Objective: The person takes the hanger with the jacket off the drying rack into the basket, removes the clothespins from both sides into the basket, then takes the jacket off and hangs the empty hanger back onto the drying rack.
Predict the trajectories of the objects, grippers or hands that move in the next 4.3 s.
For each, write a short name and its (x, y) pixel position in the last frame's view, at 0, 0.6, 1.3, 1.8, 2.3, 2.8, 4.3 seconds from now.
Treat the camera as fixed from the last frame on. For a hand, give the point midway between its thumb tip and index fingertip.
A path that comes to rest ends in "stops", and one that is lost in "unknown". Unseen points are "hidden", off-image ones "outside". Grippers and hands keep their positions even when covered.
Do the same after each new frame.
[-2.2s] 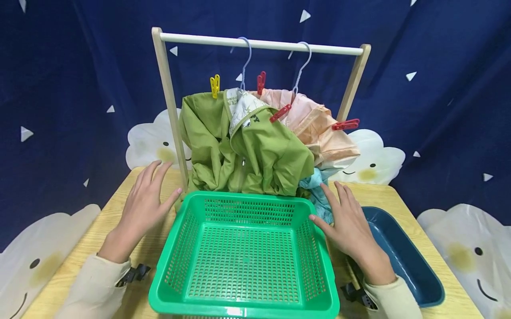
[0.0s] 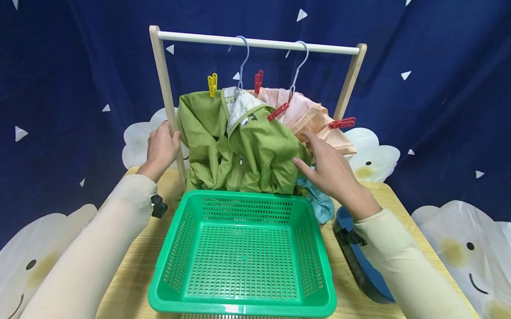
blue plastic hanger: (242, 69) (242, 69) (242, 69) (242, 69) (242, 68) (243, 66) (250, 58)
red clothespin: (278, 112) (278, 112) (278, 112) (278, 112) (277, 112) (279, 110) (291, 106)
yellow clothespin: (212, 84) (212, 84) (212, 84) (212, 84) (211, 84) (212, 81) (213, 72)
right hand: (298, 147) (287, 144) (288, 148) (275, 150) (278, 151) (282, 150) (291, 139)

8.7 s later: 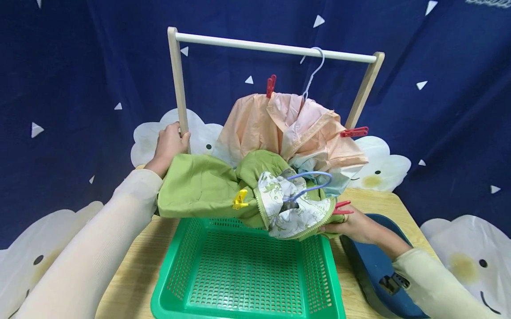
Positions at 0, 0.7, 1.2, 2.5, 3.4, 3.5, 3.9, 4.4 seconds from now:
blue plastic hanger: (306, 191) (278, 208) (274, 203) (277, 188) (270, 184) (270, 184) (267, 179) (265, 174)
red clothespin: (342, 208) (327, 214) (325, 211) (324, 205) (320, 209) (320, 210) (316, 209) (313, 205)
yellow clothespin: (240, 199) (224, 222) (222, 218) (224, 206) (221, 200) (221, 200) (221, 197) (222, 195)
left hand: (189, 132) (190, 131) (191, 130) (205, 204) (196, 223) (198, 221) (199, 214) (198, 209)
right hand: (318, 224) (314, 229) (312, 230) (313, 227) (318, 225) (322, 227) (331, 231) (327, 231)

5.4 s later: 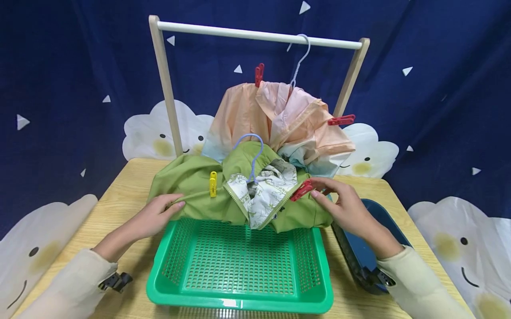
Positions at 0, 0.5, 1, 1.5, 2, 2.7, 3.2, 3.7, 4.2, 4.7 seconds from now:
red clothespin: (301, 191) (301, 191) (304, 192) (312, 188) (320, 188) (339, 186) (348, 187) (354, 195) (352, 203) (349, 211)
right hand: (311, 185) (309, 185) (312, 185) (321, 184) (330, 181) (349, 181) (357, 182) (361, 191) (358, 199) (355, 209)

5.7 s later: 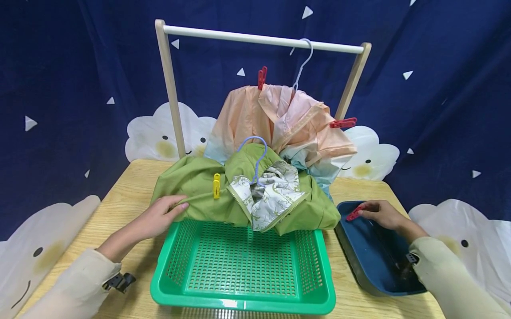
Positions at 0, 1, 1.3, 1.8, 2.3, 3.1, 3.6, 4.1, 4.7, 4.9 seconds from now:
red clothespin: (355, 214) (357, 221) (355, 222) stops
right hand: (360, 211) (367, 219) (363, 218) (365, 213) (361, 204) (342, 198) (323, 199) (308, 201) (284, 199) (273, 200)

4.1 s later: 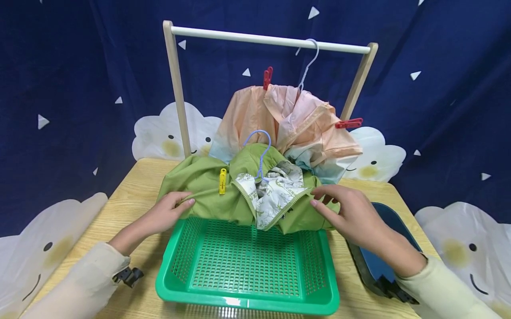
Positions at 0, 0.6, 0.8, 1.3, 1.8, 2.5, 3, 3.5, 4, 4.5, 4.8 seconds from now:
green hooded jacket: (248, 188) (248, 188) (248, 188) (244, 189) (238, 181) (239, 200) stops
right hand: (312, 199) (288, 196) (277, 197) (251, 202) (230, 197) (223, 170) (223, 172) (226, 176) (225, 172) (225, 174) (231, 185)

